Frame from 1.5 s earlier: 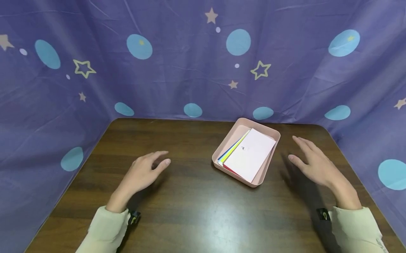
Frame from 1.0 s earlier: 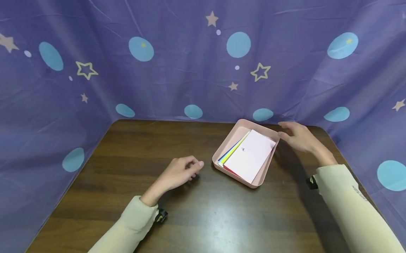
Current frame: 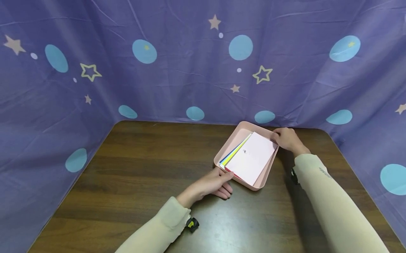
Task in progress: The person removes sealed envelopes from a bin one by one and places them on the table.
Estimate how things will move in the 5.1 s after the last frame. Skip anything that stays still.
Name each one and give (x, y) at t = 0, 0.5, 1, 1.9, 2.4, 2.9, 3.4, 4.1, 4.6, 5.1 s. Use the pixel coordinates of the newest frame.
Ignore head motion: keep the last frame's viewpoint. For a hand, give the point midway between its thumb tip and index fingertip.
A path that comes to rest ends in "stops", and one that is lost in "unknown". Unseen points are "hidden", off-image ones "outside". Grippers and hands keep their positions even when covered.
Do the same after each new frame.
pink plastic tray: (247, 155) (246, 155) (245, 155) (245, 154) (245, 153) (250, 157) (254, 160) stops
red envelope with gold emblem: (232, 174) (224, 169) (220, 165) (217, 164) (214, 157) (216, 156) (219, 157) (221, 157) (244, 167) (244, 167)
left hand: (227, 177) (224, 174) (223, 172) (210, 161) (210, 159) (212, 163) (214, 163) stops
right hand: (268, 134) (269, 136) (273, 141) (278, 156) (279, 162) (281, 173) (283, 180) (286, 177) (270, 159) (268, 164)

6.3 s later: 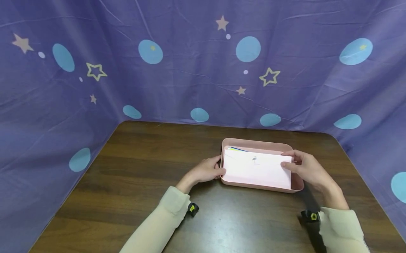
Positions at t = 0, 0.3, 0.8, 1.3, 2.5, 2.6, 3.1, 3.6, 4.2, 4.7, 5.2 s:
pale pink envelope: (257, 169) (257, 169) (269, 164) (295, 143) (322, 143) (320, 145) (313, 150) (311, 151) (312, 149) (311, 145) (310, 145)
right hand: (277, 161) (277, 165) (289, 157) (317, 145) (343, 131) (341, 135) (330, 143) (326, 144) (313, 144) (310, 137) (284, 135)

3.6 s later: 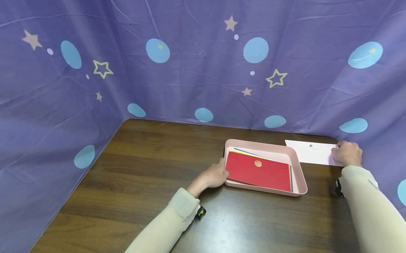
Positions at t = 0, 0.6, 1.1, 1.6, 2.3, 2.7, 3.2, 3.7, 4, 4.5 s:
right hand: (331, 147) (318, 147) (315, 139) (289, 137) (272, 164) (273, 168) (273, 167) (275, 165) (276, 164) (278, 164)

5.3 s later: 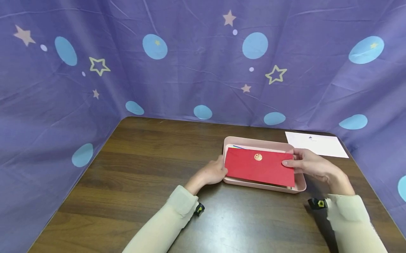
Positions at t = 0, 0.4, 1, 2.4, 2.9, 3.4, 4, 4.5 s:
red envelope with gold emblem: (259, 167) (258, 161) (274, 155) (340, 157) hidden hidden (330, 168) (329, 168)
right hand: (278, 162) (279, 155) (295, 148) (362, 143) unknown

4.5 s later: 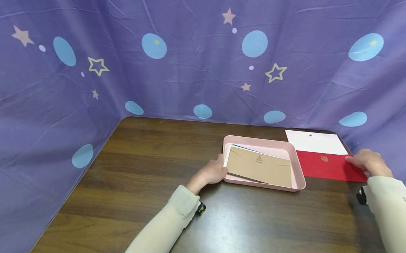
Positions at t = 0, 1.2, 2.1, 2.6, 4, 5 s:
right hand: (350, 163) (349, 164) (321, 136) (293, 147) (276, 163) (277, 161)

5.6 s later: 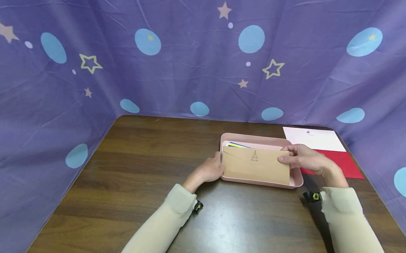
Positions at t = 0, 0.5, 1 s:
brown kraft envelope: (256, 165) (261, 162) (269, 157)
right hand: (276, 159) (278, 151) (287, 146)

